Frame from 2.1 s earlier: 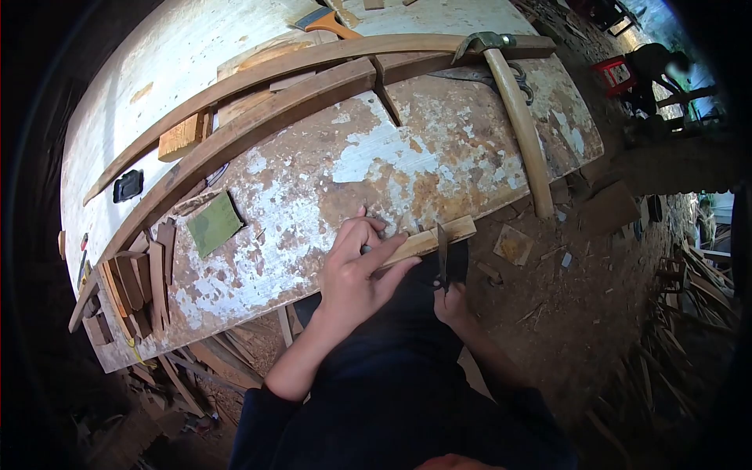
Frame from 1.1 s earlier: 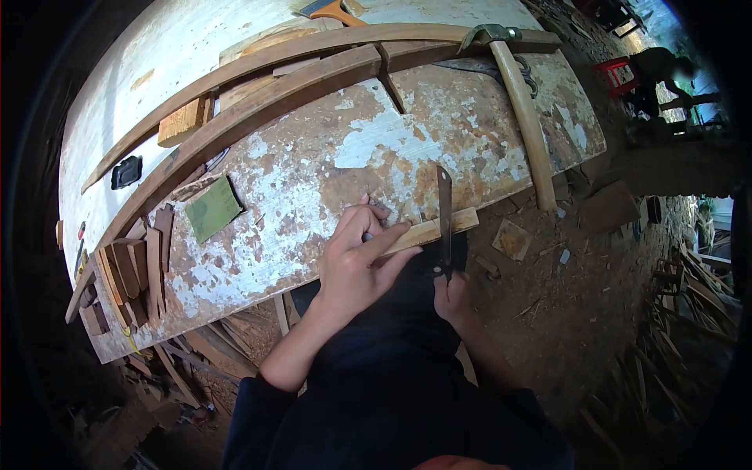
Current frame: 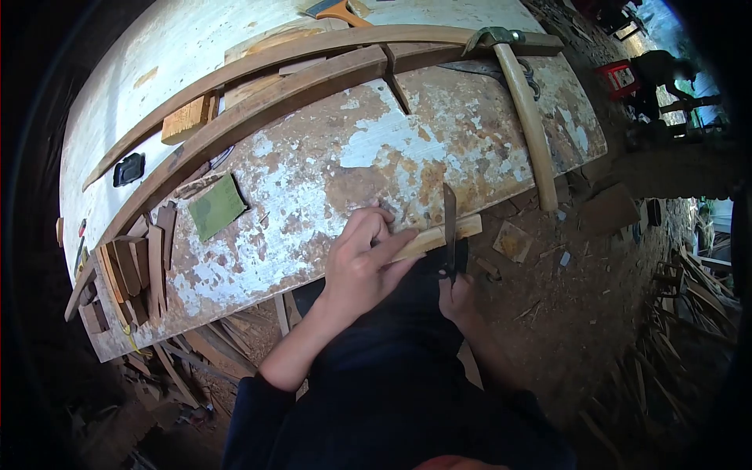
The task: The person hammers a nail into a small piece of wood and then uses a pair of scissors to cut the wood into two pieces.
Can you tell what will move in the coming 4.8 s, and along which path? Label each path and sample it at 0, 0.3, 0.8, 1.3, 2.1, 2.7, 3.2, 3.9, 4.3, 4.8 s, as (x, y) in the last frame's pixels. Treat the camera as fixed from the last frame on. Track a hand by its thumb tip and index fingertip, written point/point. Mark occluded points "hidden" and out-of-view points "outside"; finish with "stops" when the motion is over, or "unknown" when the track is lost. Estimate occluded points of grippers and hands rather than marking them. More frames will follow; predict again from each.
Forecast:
hand saw with black handle: (450, 239) (449, 243) (447, 253) (452, 245) (448, 251) (447, 247) (444, 254) (450, 233) (447, 251) (454, 238)
right hand: (438, 276)/(439, 273) (435, 277)/(437, 278) (434, 279)/(435, 274) (434, 275)/(434, 271) (435, 274)/(435, 270) (432, 274)/(432, 274) (431, 270)/(432, 268) (433, 269)/(433, 271) (433, 266)/(433, 269) (433, 261)/(433, 265)

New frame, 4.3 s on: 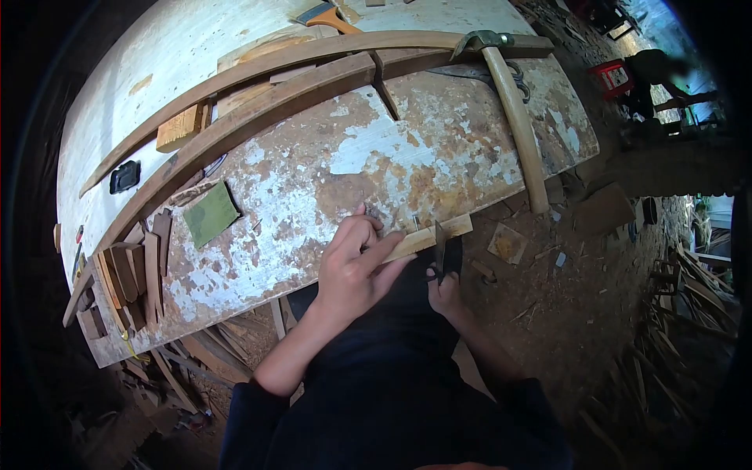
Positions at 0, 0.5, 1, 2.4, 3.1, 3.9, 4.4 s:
hand saw with black handle: (439, 255) (446, 242) (446, 227) (440, 246) (442, 235) stops
left hand: (406, 258)/(401, 232) (404, 256)/(401, 231) (406, 261)/(400, 234) (406, 263)/(403, 238) (399, 263)/(411, 247) (410, 254)/(409, 228) (408, 255)/(410, 230)
right hand: (426, 270)/(426, 272) (425, 265)/(425, 269) (424, 265)/(423, 269) (421, 273)/(421, 277) (434, 276)/(426, 271) (432, 291)/(431, 282) (436, 288)/(437, 281)

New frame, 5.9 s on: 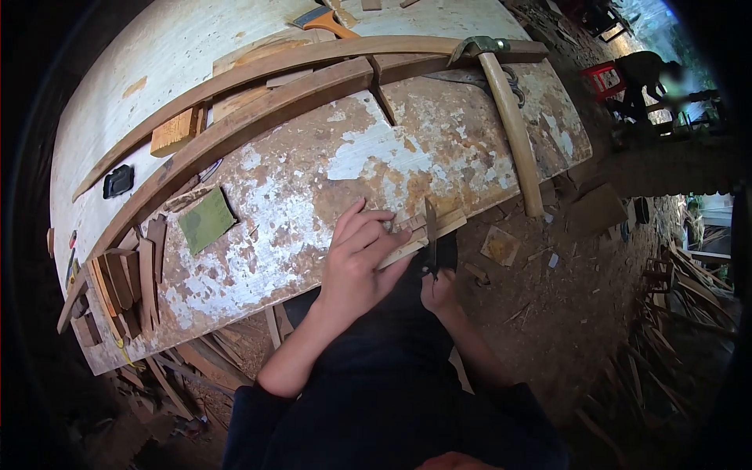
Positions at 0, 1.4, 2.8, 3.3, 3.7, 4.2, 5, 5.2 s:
right hand: (421, 270)/(422, 269) (418, 267)/(419, 270) (419, 269)/(420, 275) (416, 270)/(417, 271) (417, 264)/(416, 263) (415, 257)/(413, 257) (413, 259)/(411, 264) (416, 261)/(416, 266)

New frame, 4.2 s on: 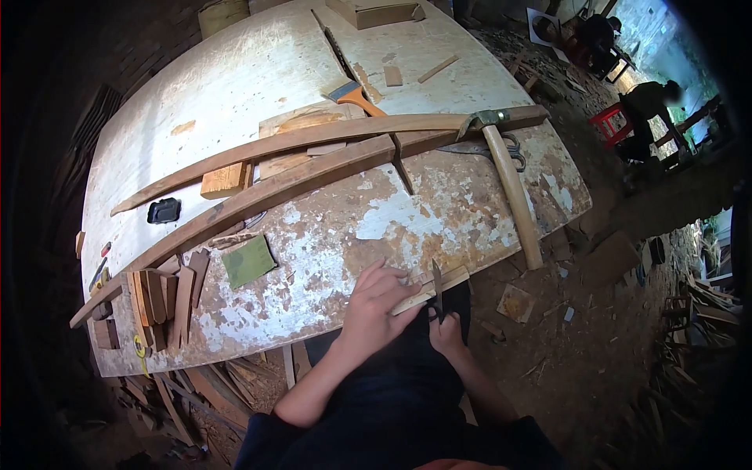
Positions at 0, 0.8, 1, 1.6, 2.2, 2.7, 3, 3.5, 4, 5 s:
hand saw with black handle: (438, 293) (444, 293) (444, 297) (443, 292) (447, 290) (446, 288) (449, 292) (449, 281) (446, 280) (441, 298)

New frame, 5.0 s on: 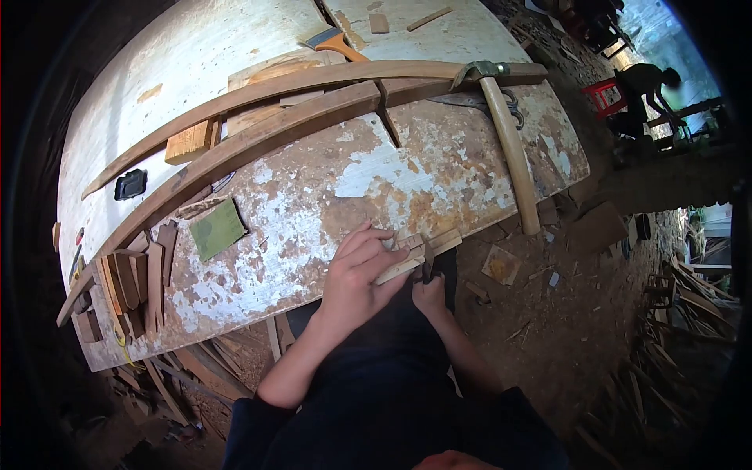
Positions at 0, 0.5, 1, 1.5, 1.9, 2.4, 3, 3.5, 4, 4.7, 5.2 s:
small light wooden stick: (417, 255) (417, 255) (417, 256) (416, 256) (417, 256) (421, 243) (417, 249) (323, 234) (292, 258) (296, 267) (293, 267)
hand saw with black handle: (428, 261) (428, 263) (428, 260) (427, 247) (423, 262) (419, 268) (440, 257) (430, 167) (384, 159) stops
left hand: (404, 268)/(407, 251) (406, 272)/(407, 252) (404, 273)/(406, 253) (402, 271)/(404, 254) (403, 275)/(404, 254) (398, 257)/(404, 243) (399, 264)/(400, 245) (309, 257)/(300, 247) (287, 277)/(276, 271) (289, 287)/(282, 282) (285, 282)/(256, 252)
right hand: (413, 270)/(411, 262) (411, 274)/(409, 267) (412, 270)/(410, 267) (412, 271)/(410, 270) (420, 279)/(419, 275) (422, 302)/(423, 295) (429, 299)/(427, 297) (456, 239)/(468, 228) (499, 169)/(529, 143) (504, 158)/(525, 144) (505, 158)/(521, 151)

